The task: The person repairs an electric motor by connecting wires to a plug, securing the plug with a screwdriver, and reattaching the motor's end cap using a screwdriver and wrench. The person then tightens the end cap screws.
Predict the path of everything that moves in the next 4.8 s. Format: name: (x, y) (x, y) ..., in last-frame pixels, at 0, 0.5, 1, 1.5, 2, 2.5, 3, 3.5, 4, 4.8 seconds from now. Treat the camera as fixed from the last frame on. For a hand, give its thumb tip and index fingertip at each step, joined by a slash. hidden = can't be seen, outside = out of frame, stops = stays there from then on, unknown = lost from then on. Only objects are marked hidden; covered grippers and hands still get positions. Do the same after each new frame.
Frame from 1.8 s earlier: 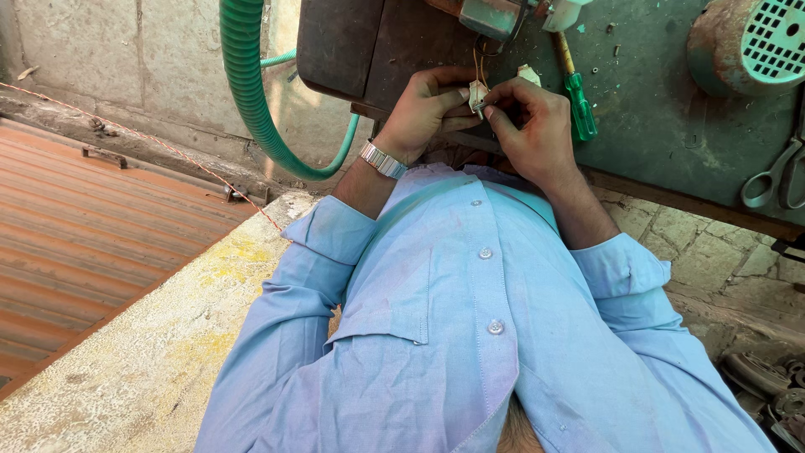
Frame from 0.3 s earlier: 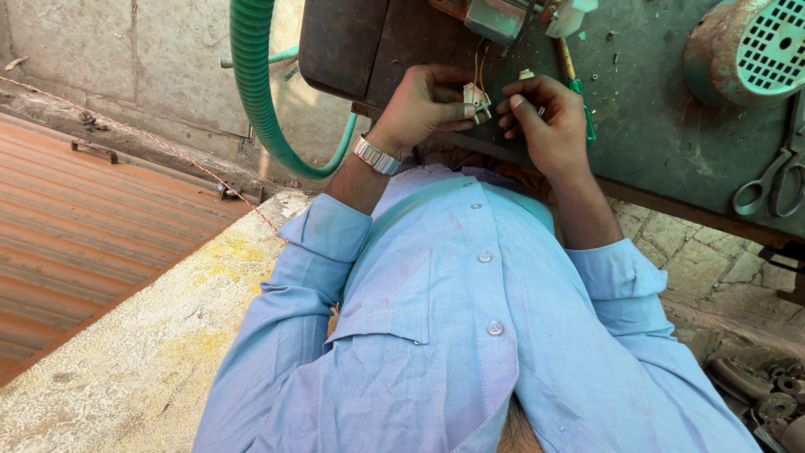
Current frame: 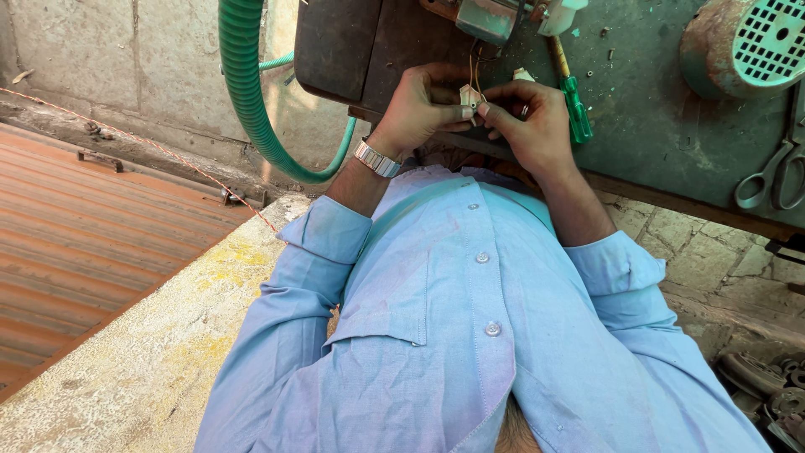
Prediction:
white plug cover: (522, 76) (522, 76) (522, 76) (522, 76) (522, 76) (522, 87) (499, 90) (488, 94) (470, 96) (470, 93)
left hand: (473, 108)/(472, 72) (464, 91)/(477, 93) (471, 95)/(479, 87) (474, 96)/(482, 96) (471, 97)/(478, 89) (472, 94)/(478, 93) (469, 95)/(474, 91) (471, 91)/(479, 87) (462, 87)/(471, 79) (460, 86)/(473, 79)
right hand: (482, 108)/(482, 98) (489, 98)/(489, 106) (488, 95)/(485, 98) (482, 74)/(483, 76) (537, 67)/(538, 63) (512, 101)/(525, 71) (516, 91)/(516, 77) (501, 80)/(499, 74) (483, 81)/(479, 69) (478, 85)/(472, 78)

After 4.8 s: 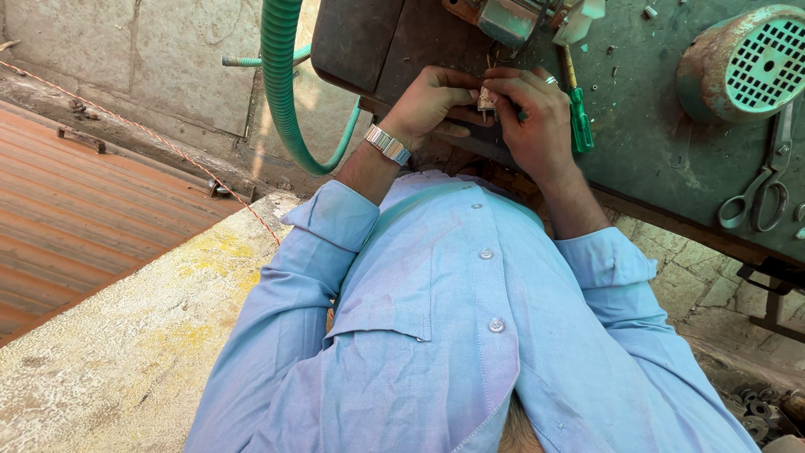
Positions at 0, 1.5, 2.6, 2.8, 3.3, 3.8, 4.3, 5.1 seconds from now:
white plug cover: (487, 97) (490, 99) (488, 98) (482, 95) (489, 89) (498, 99) (494, 102) (504, 102)
small metal screw: (615, 72) (615, 72) (615, 72) (615, 72) (615, 72) (615, 72) (615, 72) (554, 89)
left hand: (474, 92)/(486, 87) (487, 93)/(489, 92) (484, 90)/(486, 93) (482, 86)/(486, 89) (482, 87)/(489, 87) (490, 91)/(495, 96) (487, 101)/(490, 103) (492, 97)/(495, 101)
right hand: (493, 91)/(489, 84) (492, 113)/(494, 93) (496, 96)/(495, 100) (492, 100)/(490, 97) (500, 78)/(492, 83) (495, 80)/(495, 86) (494, 81)/(492, 88) (623, 84)/(624, 81)

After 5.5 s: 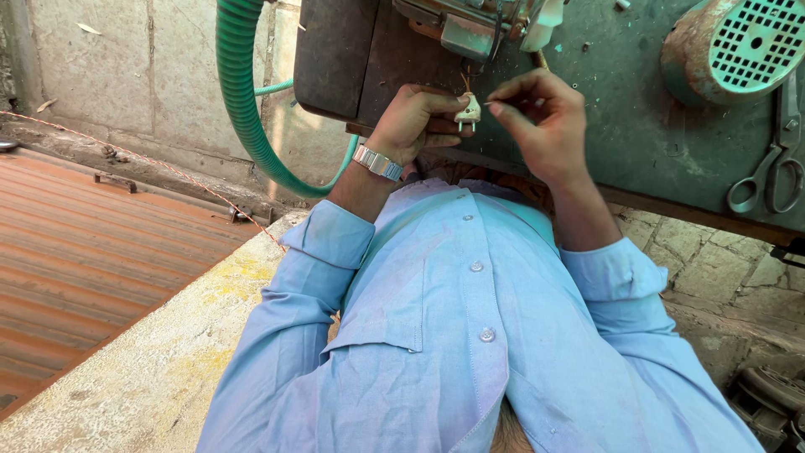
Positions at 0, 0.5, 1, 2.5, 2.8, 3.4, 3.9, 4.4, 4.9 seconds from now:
left hand: (460, 98)/(470, 105) (459, 101)/(464, 106) (461, 101)/(464, 110) (466, 114)/(451, 110) (465, 113)/(456, 113) (464, 114)/(459, 109) (457, 111)/(458, 112) stops
right hand: (496, 104)/(504, 96) (473, 119)/(474, 113) (473, 119)/(474, 112) (473, 120)/(482, 107) (473, 116)/(485, 106) (481, 118)/(477, 104) (587, 84)/(585, 77) (572, 86)/(581, 86) (474, 117)/(479, 112)

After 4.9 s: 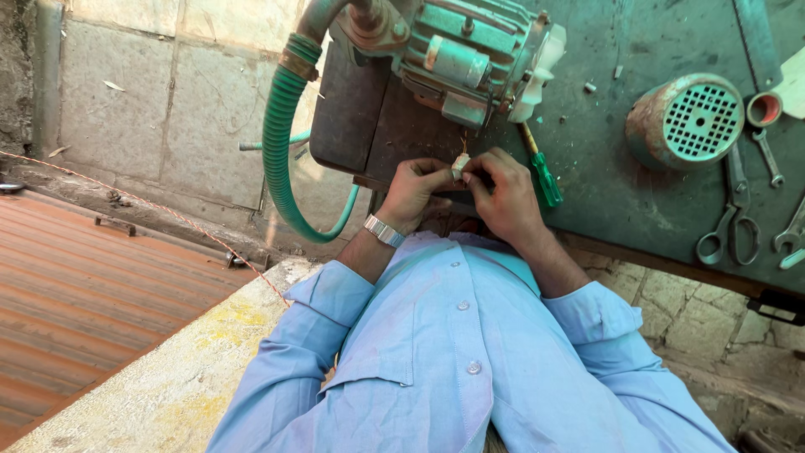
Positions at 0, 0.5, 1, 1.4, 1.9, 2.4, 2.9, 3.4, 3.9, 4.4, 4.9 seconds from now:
right hand: (466, 175)/(471, 171) (467, 179)/(471, 173) (468, 191)/(464, 176) (466, 192)/(464, 172) (464, 188)/(463, 174) (467, 180)/(468, 171) (466, 179)/(472, 171) (468, 181)/(468, 174) (467, 181)/(469, 172) (467, 173)/(473, 168) (464, 171)/(470, 166)

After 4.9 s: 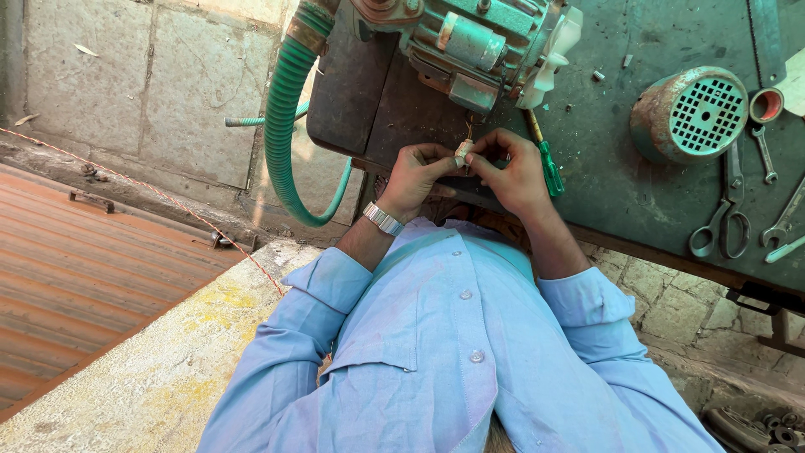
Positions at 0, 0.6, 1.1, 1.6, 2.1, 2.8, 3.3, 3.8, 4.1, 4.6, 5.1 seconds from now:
green-handled screwdriver: (545, 152) (545, 152) (545, 152) (545, 152) (545, 152) (542, 146) (586, 138) (602, 144) (562, 162) (527, 172) (513, 180)
left hand: (461, 157)/(464, 158) (459, 157)/(461, 158) (464, 160)/(472, 158) (462, 176)/(476, 158) (471, 152)/(459, 145) (466, 156)/(454, 134) (458, 156)/(445, 131) (455, 156)/(431, 133) stops
right hand: (469, 156)/(475, 152) (474, 171)/(474, 159) (466, 169)/(483, 156) (479, 160)/(478, 154) (482, 157)/(476, 159) (528, 151)/(550, 140) (590, 148)/(615, 138) (593, 146)/(654, 122) (564, 170)/(647, 157) (525, 180)/(583, 161) (509, 195)/(557, 174)

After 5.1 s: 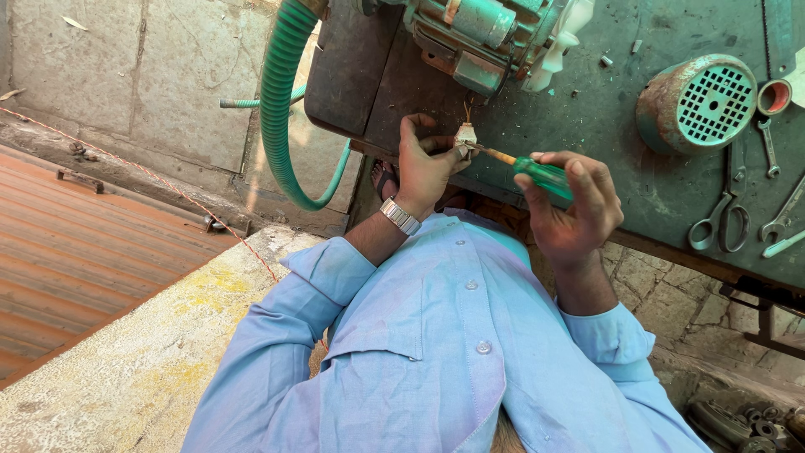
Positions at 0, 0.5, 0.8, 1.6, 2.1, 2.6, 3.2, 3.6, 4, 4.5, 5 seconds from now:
green-handled screwdriver: (523, 166) (508, 163) (510, 159) (513, 164) (509, 168) (519, 171) (527, 155) (517, 168) (518, 170) (545, 184) (545, 201)
left hand: (461, 147)/(436, 121) (462, 146)/(445, 138) (464, 148)/(445, 151) (464, 148)/(444, 153) (464, 149)/(444, 154) (465, 151)/(447, 152) (465, 153)/(447, 151) (458, 154)/(439, 154) (455, 153)/(437, 158) (458, 143)/(458, 136) (457, 136)/(456, 143)
right hand: (518, 182)/(571, 160) (522, 180)/(527, 152) (528, 173)/(533, 145) (511, 190)/(530, 156) (518, 188)/(520, 164) (514, 194)/(527, 167) (519, 187)/(523, 165) (514, 194)/(523, 177) (533, 187)/(538, 171) (563, 204)/(569, 194) (553, 228)/(555, 206)

